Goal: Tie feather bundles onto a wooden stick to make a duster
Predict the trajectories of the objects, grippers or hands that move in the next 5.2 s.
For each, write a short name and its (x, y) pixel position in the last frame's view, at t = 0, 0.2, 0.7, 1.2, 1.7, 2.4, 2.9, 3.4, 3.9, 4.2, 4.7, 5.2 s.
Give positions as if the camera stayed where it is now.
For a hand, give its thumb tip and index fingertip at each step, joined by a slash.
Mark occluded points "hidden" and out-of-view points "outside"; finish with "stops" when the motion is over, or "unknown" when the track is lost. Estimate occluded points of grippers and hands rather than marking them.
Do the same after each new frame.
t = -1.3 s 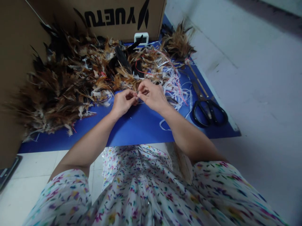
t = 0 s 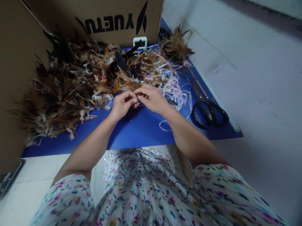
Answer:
left hand: (141, 99)/(136, 100) (141, 99)/(136, 101) (140, 99)/(135, 99) (140, 98)/(134, 98) (139, 97)/(133, 97) (138, 98)/(131, 98) (139, 99)/(131, 98) (139, 96)/(131, 96) (138, 95)/(132, 96) stops

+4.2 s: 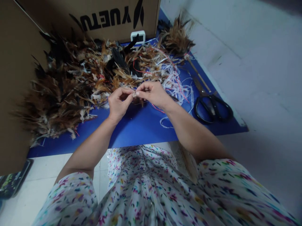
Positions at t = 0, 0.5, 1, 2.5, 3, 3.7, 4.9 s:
left hand: (136, 94)/(131, 94) (135, 94)/(133, 95) (135, 94)/(133, 95) (135, 92)/(129, 93) (132, 89)/(126, 92) (133, 89)/(127, 92) (136, 92)/(132, 90)
right hand: (133, 94)/(137, 94) (133, 95)/(135, 95) (134, 95)/(135, 96) (137, 89)/(139, 90) (138, 89)/(138, 91) (136, 90)/(138, 92) (135, 91)/(138, 93)

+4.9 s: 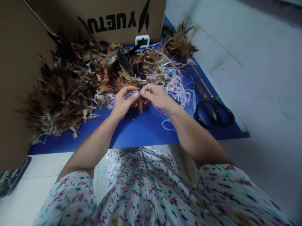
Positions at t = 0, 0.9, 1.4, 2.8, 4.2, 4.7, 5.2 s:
small brown feather bundle: (140, 100) (127, 84) (36, 78) hidden hidden hidden hidden
dark feather bundle: hidden hidden hidden hidden (89, 53) (131, 97) (135, 97)
left hand: (140, 93)/(135, 91) (118, 80)/(116, 84) (28, 83)/(29, 88) (80, 76)/(81, 70) (86, 51)/(86, 58) (131, 87)/(127, 94) (130, 91)/(127, 98)
right hand: (138, 92)/(141, 95) (149, 83)/(152, 81) (146, 86)/(150, 83) (145, 93)/(143, 94) (143, 96)/(141, 97) (133, 94)/(135, 89) (137, 92)/(140, 94)

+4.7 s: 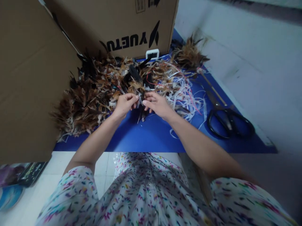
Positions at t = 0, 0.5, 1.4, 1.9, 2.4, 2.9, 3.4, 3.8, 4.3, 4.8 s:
dark feather bundle: (141, 104) (144, 105) (141, 105) (134, 99) (128, 92) (124, 93) (127, 96) hidden hidden hidden
white plastic tie strip: (140, 100) (143, 99) (143, 98) (171, 79) hidden hidden hidden hidden hidden hidden
left hand: (140, 95)/(137, 102) (139, 99)/(137, 105) (148, 106)/(142, 104) (140, 99)/(138, 102) (134, 97)/(130, 98) (127, 98)/(125, 92) (129, 97)/(130, 93) (138, 105)/(142, 105) (138, 101)/(143, 99) (143, 106)/(142, 105)
right hand: (142, 102)/(144, 97) (146, 100)/(148, 101) (145, 97)/(148, 99) (175, 72)/(169, 80) (192, 78)/(190, 80) (158, 96)/(154, 97) (148, 109)/(147, 111) (145, 112)/(145, 113) (146, 109)/(146, 110) (142, 101)/(144, 102)

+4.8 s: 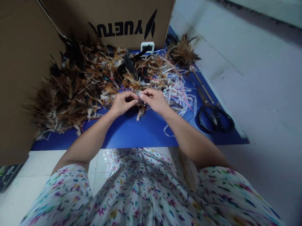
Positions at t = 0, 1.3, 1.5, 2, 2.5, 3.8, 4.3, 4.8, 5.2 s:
tan feather tuft with gray fluff: (137, 91) (139, 84) (141, 84) (151, 80) (136, 95) (126, 96) stops
left hand: (138, 101)/(137, 99) (126, 93)/(127, 87) (125, 91)/(127, 90) (137, 101)/(138, 97) (144, 113)/(148, 108) (119, 91)/(118, 85) (111, 87)/(112, 84) (115, 85)/(112, 83) (110, 83)/(112, 84)
right hand: (138, 96)/(140, 96) (149, 87)/(151, 86) (150, 87)/(152, 84) (151, 87)/(154, 81) (145, 97)/(141, 93) (144, 98)/(140, 98) (143, 99)/(140, 100) stops

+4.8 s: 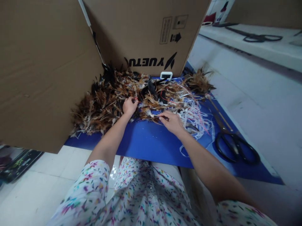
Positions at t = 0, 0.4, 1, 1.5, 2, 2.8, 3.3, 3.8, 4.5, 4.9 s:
tan feather bundle with white base: (135, 96) (134, 95) (145, 102) (148, 101) (153, 98) (149, 98) (155, 94) (154, 95) (155, 94) (149, 97)
red tie string: (136, 99) (135, 99) (144, 105) (148, 110) (147, 106) (147, 106) (145, 105) (147, 103) (147, 106) (146, 108)
left hand: (137, 101)/(134, 100) (133, 100)/(134, 101) (143, 105)/(143, 105) (146, 112)/(148, 110) (141, 108)/(143, 107) (145, 108)/(145, 107) (138, 105)/(139, 105) (137, 102)/(137, 98) (136, 98)/(135, 102) (141, 101)/(138, 98)
right hand: (160, 118)/(157, 118) (160, 118)/(157, 119) (149, 109)/(151, 105) (149, 103)/(152, 100) (155, 100)/(157, 97) (151, 104)/(154, 102) (157, 101)/(160, 99) (156, 100)/(159, 99) (156, 99)/(158, 100) (152, 100)/(155, 101)

